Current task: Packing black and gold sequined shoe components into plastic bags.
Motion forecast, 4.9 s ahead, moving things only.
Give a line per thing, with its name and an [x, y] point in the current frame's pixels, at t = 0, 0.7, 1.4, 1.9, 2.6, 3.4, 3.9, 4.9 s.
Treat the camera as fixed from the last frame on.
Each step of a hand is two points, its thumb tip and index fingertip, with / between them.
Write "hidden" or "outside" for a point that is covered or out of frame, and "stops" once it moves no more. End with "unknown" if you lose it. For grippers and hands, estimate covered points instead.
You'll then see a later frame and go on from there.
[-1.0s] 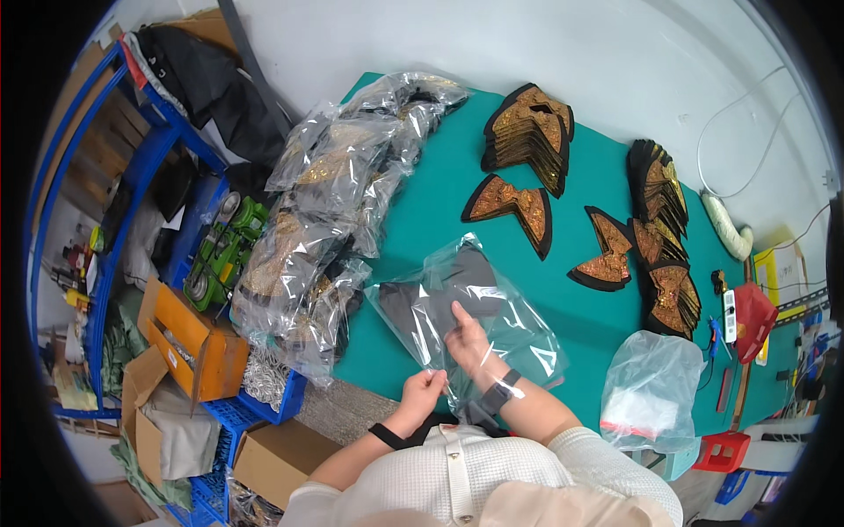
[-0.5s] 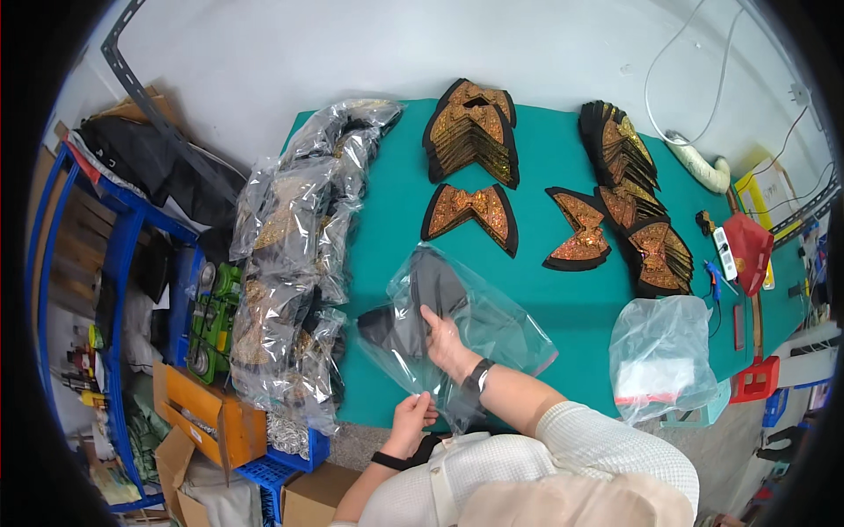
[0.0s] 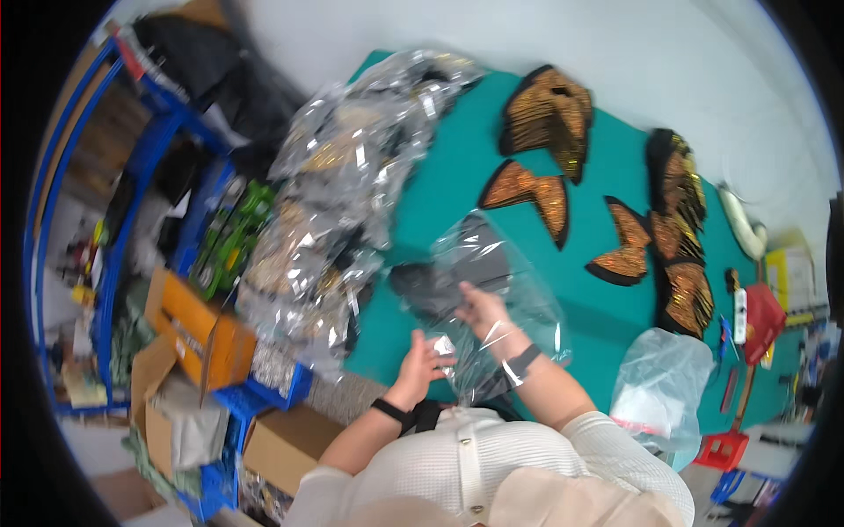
black and gold sequined component bundle: [683, 298] [683, 298] [683, 298] [683, 298] [683, 298] [676, 288] [696, 279] [692, 285]
left hand: [416, 332]/[446, 342] [423, 350]/[425, 359] [427, 369]/[422, 384] [614, 360]/[608, 360] [652, 296]/[641, 297] [664, 300]/[645, 290] [676, 294]/[668, 273] [654, 318]/[648, 297]
right hand: [461, 285]/[461, 289] [463, 310]/[460, 308] [603, 390]/[599, 378] [697, 340]/[693, 334] [692, 326]/[696, 317] [672, 322]/[681, 313] [687, 321]/[691, 315] [699, 313]/[701, 273]

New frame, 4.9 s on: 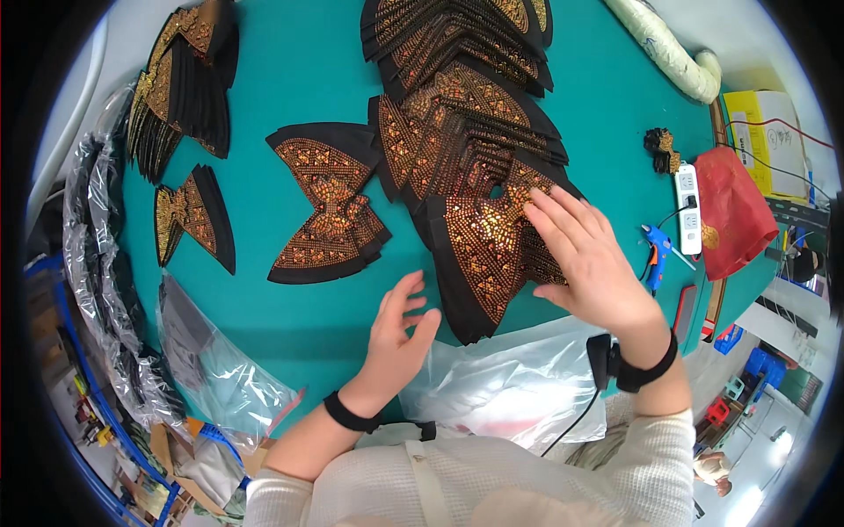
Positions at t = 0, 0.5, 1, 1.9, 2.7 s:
black and gold sequined component bundle: [498, 250] [494, 239] [504, 238] [585, 211] [583, 240]
left hand: [432, 315]/[416, 274] [332, 397]/[329, 376] [301, 407]/[283, 389] [245, 353]/[213, 333] [263, 364]/[242, 341]
right hand: [548, 288]/[532, 207] [544, 250]/[494, 184] [561, 266]/[528, 184] [618, 226]/[590, 156] [616, 235]/[580, 172]

